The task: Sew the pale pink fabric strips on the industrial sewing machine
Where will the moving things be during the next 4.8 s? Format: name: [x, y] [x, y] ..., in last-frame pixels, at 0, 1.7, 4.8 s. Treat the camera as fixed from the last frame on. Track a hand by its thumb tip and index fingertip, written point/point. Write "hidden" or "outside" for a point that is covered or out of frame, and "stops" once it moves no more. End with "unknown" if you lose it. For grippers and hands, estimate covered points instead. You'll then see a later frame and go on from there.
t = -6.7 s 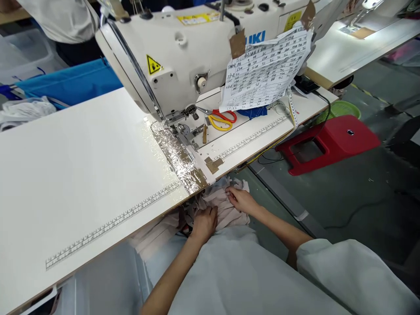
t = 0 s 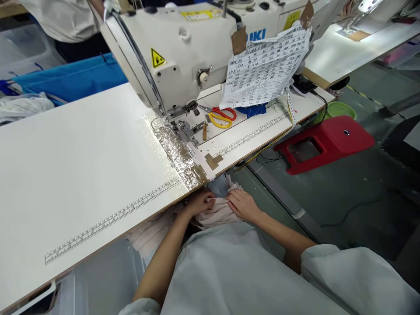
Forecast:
pale pink fabric strip: hidden [166, 195] [206, 163]
left hand: [213, 200]/[215, 201] [32, 255]/[44, 251] unknown
right hand: [228, 200]/[227, 201] [266, 148]/[260, 149] [254, 142]/[249, 133]

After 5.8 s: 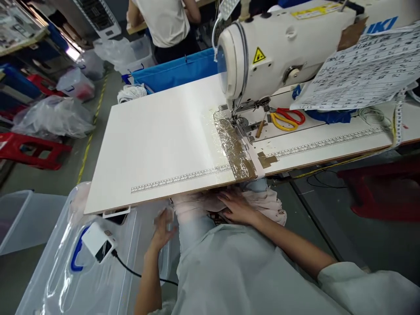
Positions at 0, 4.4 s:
bundle of pale pink fabric strips: [259, 207] [214, 253]
left hand: [172, 222]/[168, 210] [181, 220]/[204, 203]
right hand: [221, 209]/[215, 198] [241, 241]/[238, 224]

